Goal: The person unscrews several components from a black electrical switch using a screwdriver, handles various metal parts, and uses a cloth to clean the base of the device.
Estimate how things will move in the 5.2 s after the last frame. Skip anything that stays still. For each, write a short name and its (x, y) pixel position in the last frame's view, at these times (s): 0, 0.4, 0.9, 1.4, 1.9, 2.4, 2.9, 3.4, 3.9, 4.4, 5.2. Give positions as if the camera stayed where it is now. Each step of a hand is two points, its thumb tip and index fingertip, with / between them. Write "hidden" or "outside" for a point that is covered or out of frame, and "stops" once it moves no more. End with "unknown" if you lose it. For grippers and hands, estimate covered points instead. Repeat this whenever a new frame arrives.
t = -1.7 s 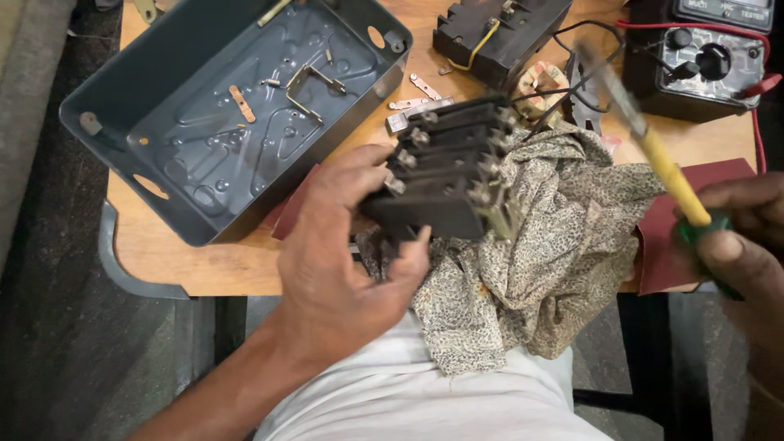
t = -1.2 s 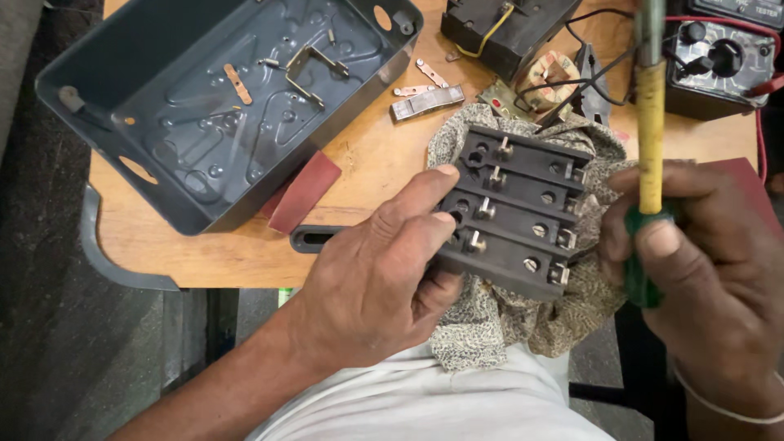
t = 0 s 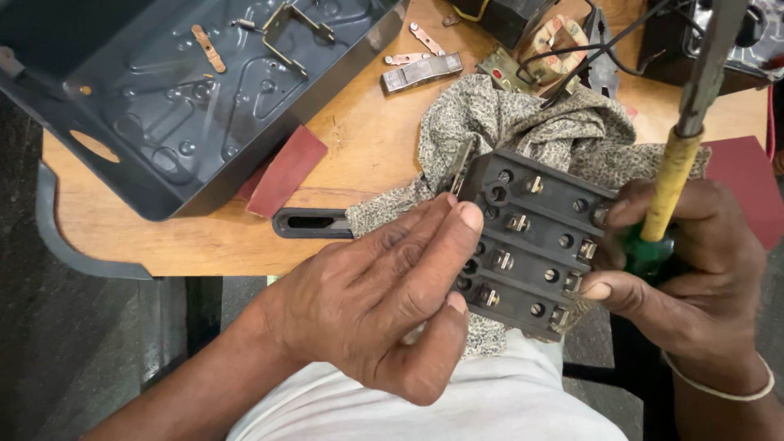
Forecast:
black electrical switch with metal base: (529, 243) (528, 248) (528, 244) (526, 199) (445, 139) (436, 129) (418, 117) (414, 116) (424, 120) (434, 124) (457, 115)
green and yellow screwdriver: (677, 159) (678, 165) (674, 164) (652, 143) (559, 163) (563, 156) stops
small metal screw: hidden hidden hidden hidden hidden (463, 227) (458, 243) (516, 239) (473, 253) (487, 250) (488, 207)
left hand: (443, 273)/(431, 299) (455, 286)/(448, 301) (445, 277)/(437, 278) (451, 237)/(457, 187) (411, 185)/(372, 109) (405, 168)/(359, 111) (389, 163)/(353, 99) (390, 167)/(357, 113) (392, 162)/(365, 105) (393, 160)/(373, 107) (411, 152)/(396, 123)
right hand: (584, 284)/(627, 215) (583, 287)/(626, 221) (584, 286)/(631, 216) (631, 226)/(620, 189) (577, 210)/(596, 171) (513, 252)/(488, 229) (477, 257)/(483, 235) (550, 251)/(507, 216) (481, 281)/(493, 259) (499, 263)/(496, 251) (523, 222)/(515, 194)

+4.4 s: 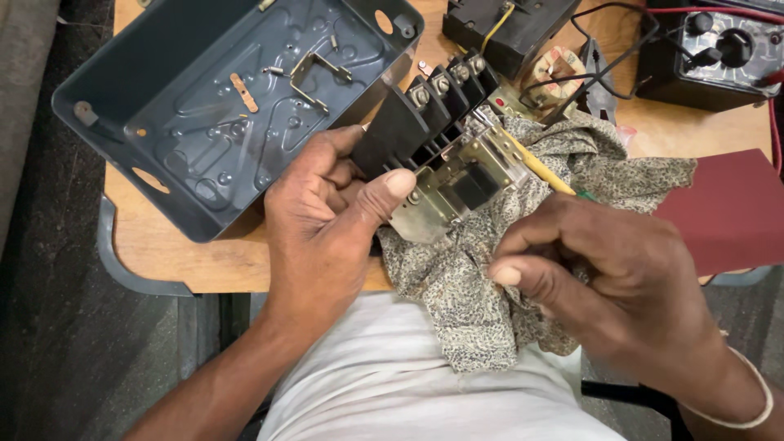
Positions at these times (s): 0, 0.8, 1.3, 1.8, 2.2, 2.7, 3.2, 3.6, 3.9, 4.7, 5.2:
black electrical switch with metal base: (439, 147) (458, 138) (476, 137) (489, 136) (489, 139) (479, 140) (474, 146) stops
small metal screw: (491, 258) (489, 219) (476, 216) (467, 211) (465, 208) (467, 202) (468, 197) (465, 202) (469, 198) (465, 203) (464, 205)
left hand: (402, 180)/(385, 134) (418, 172)/(405, 147) (438, 176)/(415, 147) (448, 186)/(419, 155) (447, 187)/(419, 154) (441, 186)/(415, 153) (443, 188)/(420, 158) (444, 187)/(422, 154) (446, 188)/(423, 155) (444, 194)/(422, 159) (444, 194)/(422, 161)
right hand: (502, 270)/(501, 259) (523, 231)/(513, 206) (495, 223)/(509, 200) (486, 219)/(496, 200) (494, 220)/(490, 211) (477, 210)/(479, 203) (498, 217)/(493, 196) (487, 220)/(490, 196) (482, 223)/(493, 196) (482, 224)/(491, 207) (471, 227)/(489, 200)

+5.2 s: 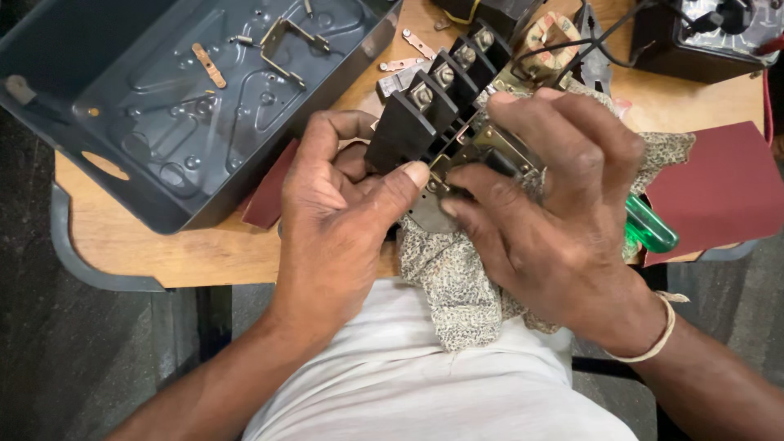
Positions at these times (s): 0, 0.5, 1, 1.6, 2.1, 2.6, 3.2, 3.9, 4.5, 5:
black electrical switch with metal base: (450, 120) (448, 118) (453, 121) (447, 106) (432, 95) outside outside stops
green and yellow screwdriver: (649, 225) (649, 225) (649, 225) (568, 148) (618, 156) (597, 205) (537, 183) (525, 177) (520, 177) (514, 180)
left hand: (418, 171)/(393, 134) (415, 171)/(390, 132) (421, 174)/(390, 140) (412, 159)/(379, 118) (397, 147)/(368, 106) (368, 84)/(322, 18) (302, 60)/outside (306, 63)/(257, 7) (307, 66)/(257, 7) (307, 62)/outside
right hand: (447, 206)/(466, 177) (434, 204)/(462, 176) (441, 202)/(460, 179) (567, 207)/(595, 163) (646, 218)/(660, 185) (626, 272)/(625, 233) (556, 238)/(567, 186) (551, 232)/(554, 185) (553, 228)/(548, 185) (548, 227)/(541, 190)

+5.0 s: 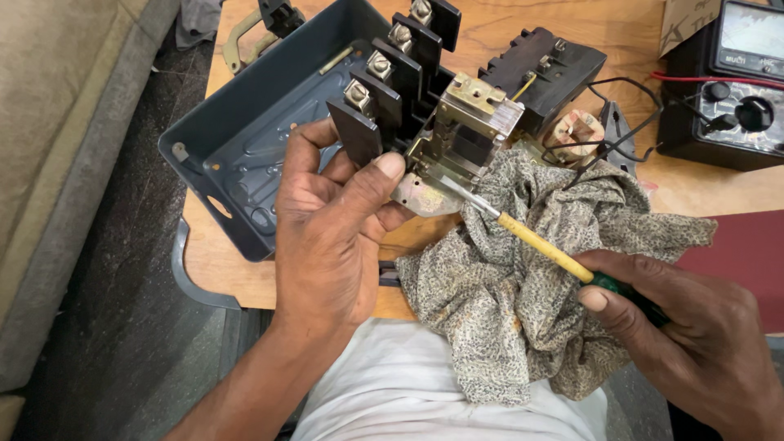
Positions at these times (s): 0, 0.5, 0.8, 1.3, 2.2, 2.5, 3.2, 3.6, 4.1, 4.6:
black electrical switch with metal base: (423, 102) (423, 105) (424, 106) (428, 110) (433, 111) (437, 111) stops
left hand: (389, 163)/(360, 123) (391, 168)/(361, 128) (394, 167)/(361, 130) (392, 171)/(363, 130) (394, 174)/(362, 131) (397, 177)/(366, 129) (396, 174)/(370, 126) (391, 173)/(366, 128) (392, 178)/(358, 135) (395, 185)/(356, 141)
right hand: (590, 297)/(585, 262) (583, 303)/(621, 268) (593, 292)/(604, 260) (580, 296)/(586, 265) (580, 290)/(611, 259) (575, 293)/(609, 254) (586, 292)/(597, 267) (573, 293)/(613, 249) (586, 286)/(611, 257) (609, 281)/(610, 256)

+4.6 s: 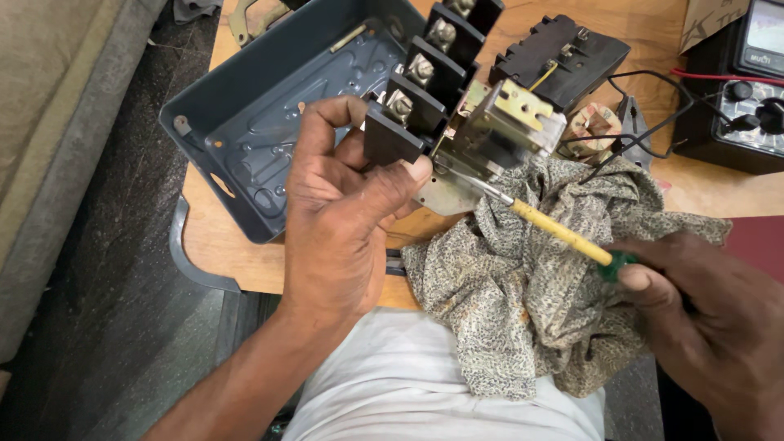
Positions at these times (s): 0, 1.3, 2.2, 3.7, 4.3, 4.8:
black electrical switch with metal base: (461, 98) (461, 109) (462, 107) (479, 156) (547, 201) (561, 212)
green and yellow screwdriver: (568, 236) (569, 243) (576, 243) (649, 287) (780, 279) outside
left hand: (412, 169)/(372, 122) (420, 179)/(373, 129) (418, 179)/(376, 125) (448, 211)/(415, 163) (484, 252)/(471, 181) (491, 259)/(487, 190)
right hand: (618, 276)/(619, 251) (609, 278)/(612, 251) (613, 292)/(632, 256) (696, 324)/(695, 289) outside outside

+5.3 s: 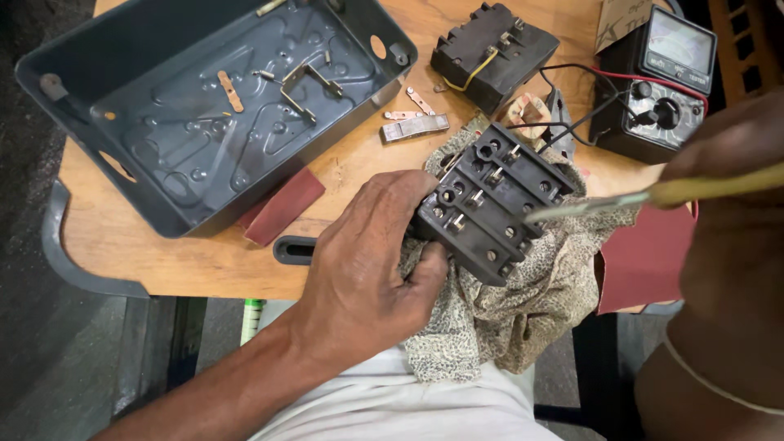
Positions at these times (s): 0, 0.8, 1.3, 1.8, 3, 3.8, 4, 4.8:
green and yellow screwdriver: (710, 186) (639, 158) (638, 154) (637, 153) (631, 159) (617, 182) (646, 191) (724, 264)
left hand: (428, 250)/(427, 179) (432, 249)/(427, 180) (430, 250)/(427, 174) (428, 251)/(441, 179) (430, 249)/(422, 182) (421, 258)/(430, 218) (420, 257)/(431, 218) (428, 258)/(451, 204)
right hand: (658, 232)/(648, 180) (650, 213)/(637, 167) (666, 198)/(645, 158) (681, 188)/(651, 156) (707, 175)/(656, 159) (692, 172)/(651, 164) (708, 162)/(651, 154) (769, 224)/(727, 216)

